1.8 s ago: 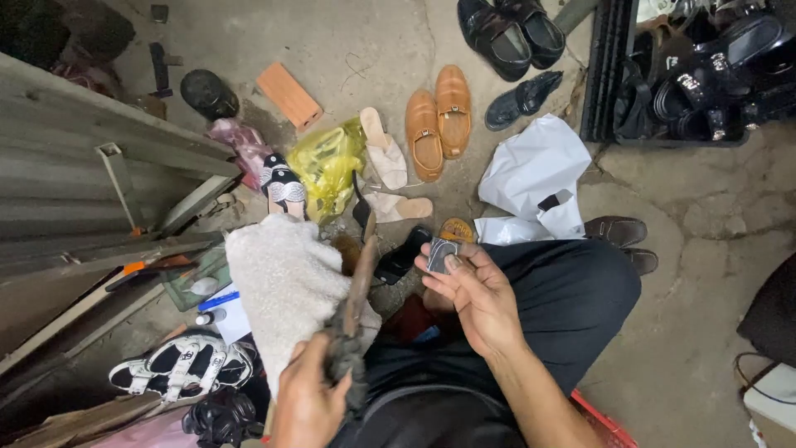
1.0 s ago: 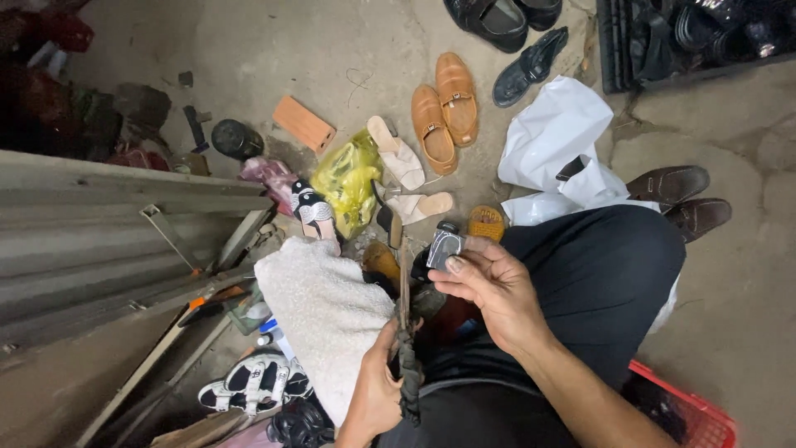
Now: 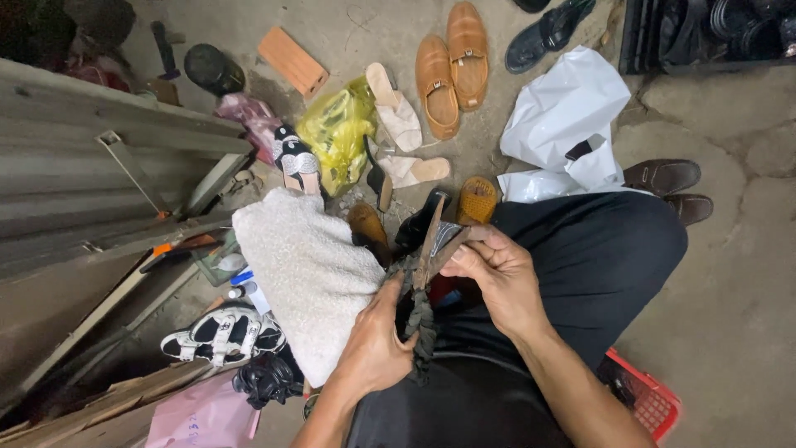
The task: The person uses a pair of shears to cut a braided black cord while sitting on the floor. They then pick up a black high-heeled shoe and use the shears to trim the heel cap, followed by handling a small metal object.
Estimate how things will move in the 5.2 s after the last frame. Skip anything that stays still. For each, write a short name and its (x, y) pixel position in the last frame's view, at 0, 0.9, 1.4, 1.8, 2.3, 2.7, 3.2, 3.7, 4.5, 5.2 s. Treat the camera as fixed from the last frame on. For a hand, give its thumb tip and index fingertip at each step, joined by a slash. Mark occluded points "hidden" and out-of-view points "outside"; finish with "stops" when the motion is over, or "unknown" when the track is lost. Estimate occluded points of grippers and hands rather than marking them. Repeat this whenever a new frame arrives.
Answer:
large shears with cloth-wrapped handles: (422, 280) (426, 290) (428, 289) (430, 290) (437, 288) (436, 286) (435, 289) (438, 286) (438, 287) (415, 303)
small dark rubber heel cap piece: (448, 238) (457, 245) (460, 246) (460, 248) (461, 244) (463, 242) (457, 251) (467, 248) (461, 251) (416, 281)
left hand: (417, 332)/(411, 274) (421, 332)/(418, 281) (423, 328)/(419, 281) (429, 331)/(426, 292) (438, 339)/(423, 278) (426, 328)/(424, 277) (428, 331)/(427, 277) (427, 328)/(430, 287) (422, 331)/(431, 288) (417, 357)/(401, 293)
right hand: (455, 250)/(452, 242) (460, 257)/(456, 244) (461, 259)/(456, 247) (460, 262)/(457, 252) (468, 260)/(462, 262) (461, 256)/(468, 272) (459, 266)/(462, 282) (461, 262)/(466, 275) (455, 268)/(456, 272) (406, 296)/(410, 306)

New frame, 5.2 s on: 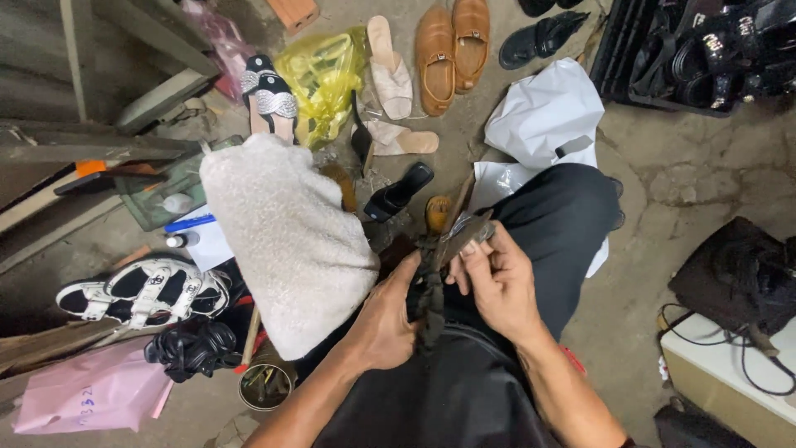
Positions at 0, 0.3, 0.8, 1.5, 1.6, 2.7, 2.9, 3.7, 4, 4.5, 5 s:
large shears with cloth-wrapped handles: (435, 261) (428, 242) (431, 233) (457, 233) (458, 229) (456, 228) (452, 231) (445, 232) (445, 232) (445, 238) (451, 228)
small dark rubber heel cap piece: (476, 230) (463, 201) (465, 193) (499, 194) (494, 187) (492, 196) (496, 194) (486, 195) (476, 200) (487, 201) (477, 195)
left hand: (436, 314)/(418, 250) (426, 280)/(423, 241) (433, 277)/(412, 221) (451, 269)/(444, 219) (451, 284)/(442, 215) (450, 261)/(442, 209) (446, 263)/(438, 215) (440, 256)/(436, 217) (443, 266)/(433, 216) (439, 263)/(436, 227) (448, 272)/(437, 208)
right hand: (467, 244)/(463, 256) (454, 212)/(449, 226) (465, 208)/(459, 221) (499, 204)/(490, 219) (500, 201)/(488, 215) (490, 209)/(489, 228) (488, 204)/(486, 225) (478, 207)/(480, 228) (478, 219)/(478, 236) (481, 213)/(485, 233) (484, 206)/(477, 218)

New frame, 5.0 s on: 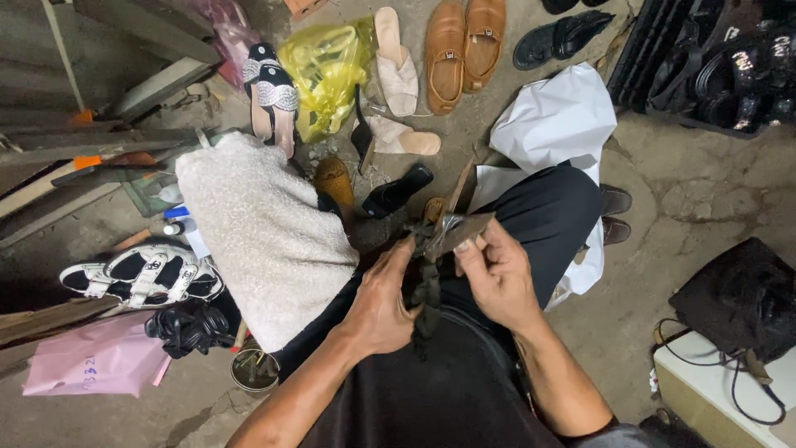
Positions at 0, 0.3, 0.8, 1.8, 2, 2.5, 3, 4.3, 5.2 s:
large shears with cloth-wrapped handles: (432, 253) (429, 255) (426, 257) (428, 258) (424, 261) (429, 265) (396, 254) (424, 252) (430, 266)
small dark rubber heel cap piece: (458, 224) (461, 232) (455, 235) (457, 238) (460, 242) (456, 254) (477, 235) (473, 220) (483, 240)
left hand: (424, 297)/(419, 231) (426, 292)/(420, 236) (420, 290)/(406, 230) (418, 302)/(411, 235) (418, 291)/(418, 246) (420, 302)/(419, 256) (399, 278)/(393, 259) (409, 300)/(410, 240) (410, 305)/(417, 250)
right hand: (464, 237)/(456, 247) (457, 243)/(454, 258) (457, 249)/(456, 263) (456, 251)/(455, 262) (454, 254)/(460, 265) (456, 261)/(476, 276) (474, 242)/(475, 251) (470, 235)/(466, 234) (471, 249)/(465, 246)

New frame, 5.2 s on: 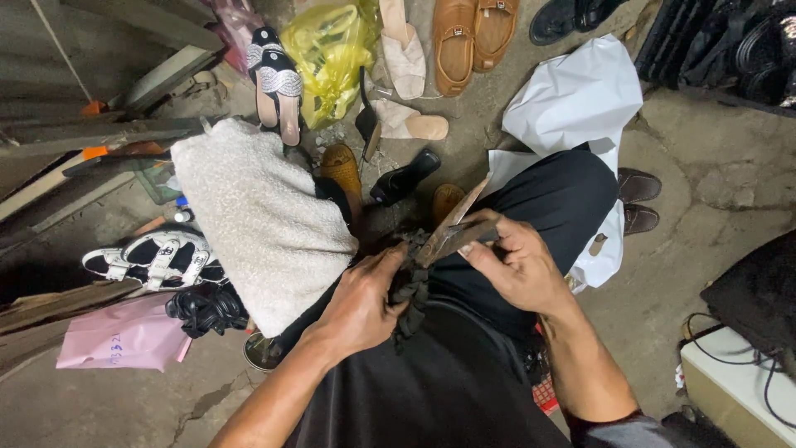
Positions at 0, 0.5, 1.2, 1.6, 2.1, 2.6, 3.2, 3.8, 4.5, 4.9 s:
large shears with cloth-wrapped handles: (424, 258) (423, 266) (425, 262) (425, 262) (422, 262) (428, 261) (427, 261) (428, 259) (395, 247) (396, 255)
small dark rubber heel cap piece: (474, 233) (474, 244) (473, 237) (466, 247) (473, 241) (473, 245) (479, 243) (478, 240) (494, 208) (489, 208)
left hand: (403, 297)/(410, 241) (404, 301)/(407, 250) (404, 300)/(405, 257) (403, 304)/(410, 241) (402, 300)/(406, 250) (402, 307)/(417, 244) (398, 298)/(409, 248) (401, 296)/(409, 253) (397, 280)/(412, 258) (395, 296)/(404, 247)
right hand: (461, 242)/(455, 238) (462, 255)/(455, 253) (470, 256)/(466, 261) (462, 261)/(452, 262) (462, 254)/(465, 268) (460, 253)/(459, 261) (471, 255)/(474, 269) (467, 250)/(466, 256) (490, 215)/(476, 207) (488, 212)/(475, 219)

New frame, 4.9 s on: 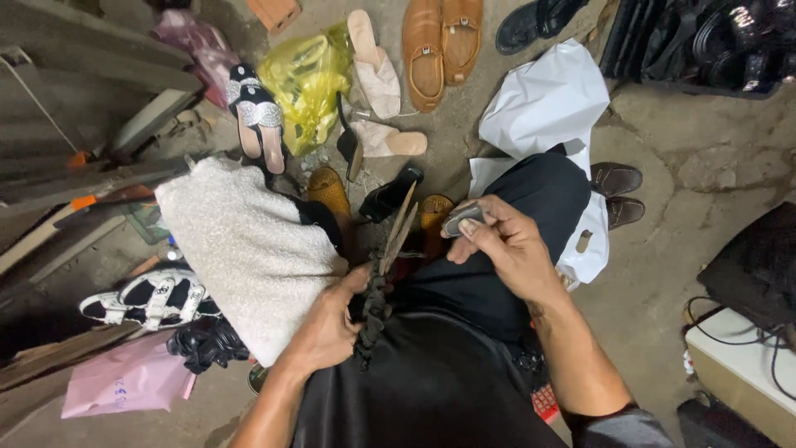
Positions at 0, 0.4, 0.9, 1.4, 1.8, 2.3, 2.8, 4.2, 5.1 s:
large shears with cloth-wrapped handles: (381, 274) (389, 272) (405, 258) (409, 262) (414, 260) (253, 268) (256, 274) (265, 259) (265, 259)
small dark rubber heel cap piece: (463, 220) (453, 224) (453, 229) (457, 237) (445, 232) (437, 205) (430, 197) (469, 201) (456, 204)
left hand: (383, 314)/(388, 265) (392, 322)/(382, 264) (394, 311)/(384, 248) (396, 320)/(392, 248) (392, 303)/(396, 265) (257, 310)/(227, 289) (259, 320)/(229, 293) unknown
right hand: (462, 225)/(451, 232) (458, 224)/(454, 212) (444, 243)/(438, 250) (442, 249)/(436, 244) (446, 243)/(444, 239) (450, 206)/(448, 189) (441, 212)/(431, 192) (485, 215)/(483, 213) (467, 207)/(461, 186)

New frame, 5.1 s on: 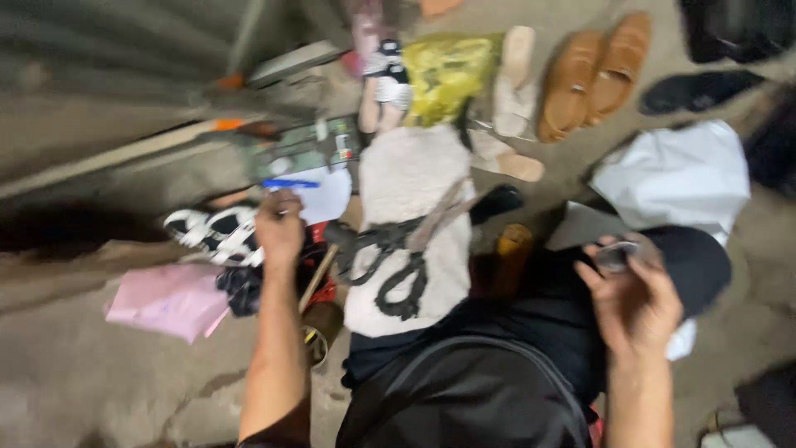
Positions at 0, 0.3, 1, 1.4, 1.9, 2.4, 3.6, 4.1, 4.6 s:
small dark rubber heel cap piece: (614, 255) (603, 247) (579, 230) (567, 222) (568, 250) (570, 281) (556, 310) (556, 303) (566, 303)
black high-heeled shoe: (495, 203) (495, 203) (483, 209) (535, 232) (632, 353) (591, 342) (570, 331) (571, 340) (626, 388)
left hand: (290, 203)/(298, 199) (302, 200)/(305, 199) (272, 219)/(278, 214) (523, 301)/(525, 272) (607, 349)/(607, 274) (582, 348)/(559, 277) (564, 331)/(533, 279) (575, 332)/(540, 282) (606, 401)/(599, 297)
right hand: (630, 262)/(625, 239) (561, 189)/(562, 203) (499, 203)/(500, 197) (560, 242)/(559, 215) (652, 277)/(626, 274) (576, 299)/(566, 262) (553, 332)/(555, 301) (549, 321)/(566, 301) (562, 320)/(573, 309)

